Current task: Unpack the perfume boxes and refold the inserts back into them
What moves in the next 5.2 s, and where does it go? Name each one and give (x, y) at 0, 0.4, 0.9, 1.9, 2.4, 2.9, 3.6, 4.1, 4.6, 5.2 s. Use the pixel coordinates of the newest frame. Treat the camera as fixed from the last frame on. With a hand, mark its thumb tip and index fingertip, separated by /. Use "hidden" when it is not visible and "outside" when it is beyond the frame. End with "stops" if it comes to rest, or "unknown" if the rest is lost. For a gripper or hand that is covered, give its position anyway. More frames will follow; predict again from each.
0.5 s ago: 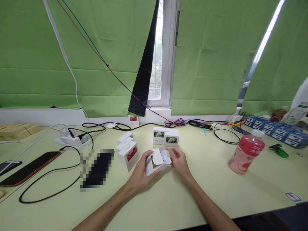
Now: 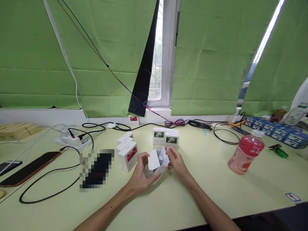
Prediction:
left hand: (157, 172)/(150, 158) (157, 170)/(146, 160) (157, 166)/(145, 160) (158, 166)/(146, 161) (157, 166)/(147, 154) (156, 164)/(149, 152) (156, 164)/(152, 151) stops
right hand: (167, 149)/(164, 151) (165, 151)/(160, 151) (163, 155)/(158, 151) (163, 156)/(158, 151) (164, 156)/(159, 150) (164, 157)/(157, 152) (163, 158)/(157, 155) stops

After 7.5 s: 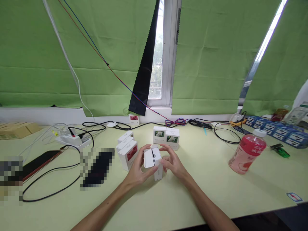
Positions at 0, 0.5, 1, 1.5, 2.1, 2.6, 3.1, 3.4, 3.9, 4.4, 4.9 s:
left hand: (156, 165)/(151, 147) (156, 165)/(153, 149) (156, 164)/(154, 151) (155, 162)/(149, 145) (154, 161)/(149, 145) (152, 158)/(151, 142) (148, 156)/(155, 149) (148, 155)/(156, 152) (149, 155)/(156, 150) (150, 157)/(156, 153) (151, 162)/(156, 153)
right hand: (160, 160)/(160, 145) (160, 160)/(158, 146) (160, 161)/(158, 148) (160, 161)/(157, 150) (159, 158)/(158, 150) (162, 154)/(158, 151) (164, 152)/(160, 152) (164, 152)/(161, 153) (164, 152)/(163, 156) (164, 151)/(161, 155) (164, 151)/(162, 154)

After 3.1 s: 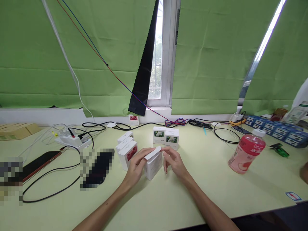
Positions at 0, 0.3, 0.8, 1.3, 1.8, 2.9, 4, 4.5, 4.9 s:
left hand: (148, 156)/(155, 150) (148, 155)/(156, 152) (148, 155)/(156, 150) (149, 158)/(156, 153) (151, 162)/(155, 153) (148, 154)/(148, 155) stops

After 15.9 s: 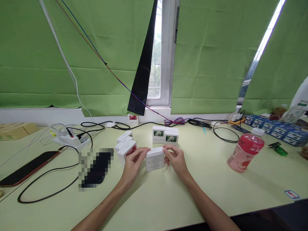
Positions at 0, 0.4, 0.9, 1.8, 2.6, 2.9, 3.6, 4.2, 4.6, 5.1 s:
left hand: (147, 152)/(151, 152) (147, 151)/(150, 151) (147, 152)/(150, 152) (148, 153)/(150, 152) (149, 153)/(151, 152) (150, 153)/(151, 152) (151, 156)/(156, 153) (156, 169)/(160, 154) (156, 169)/(160, 152) (158, 164)/(159, 149)
right hand: (164, 149)/(163, 153) (164, 150)/(165, 153) (164, 150)/(168, 150) (164, 149)/(166, 149) (164, 150)/(166, 149) (163, 150)/(165, 150) (163, 149)/(165, 149) (163, 150)/(163, 148) (162, 154)/(161, 145) (156, 161)/(158, 146)

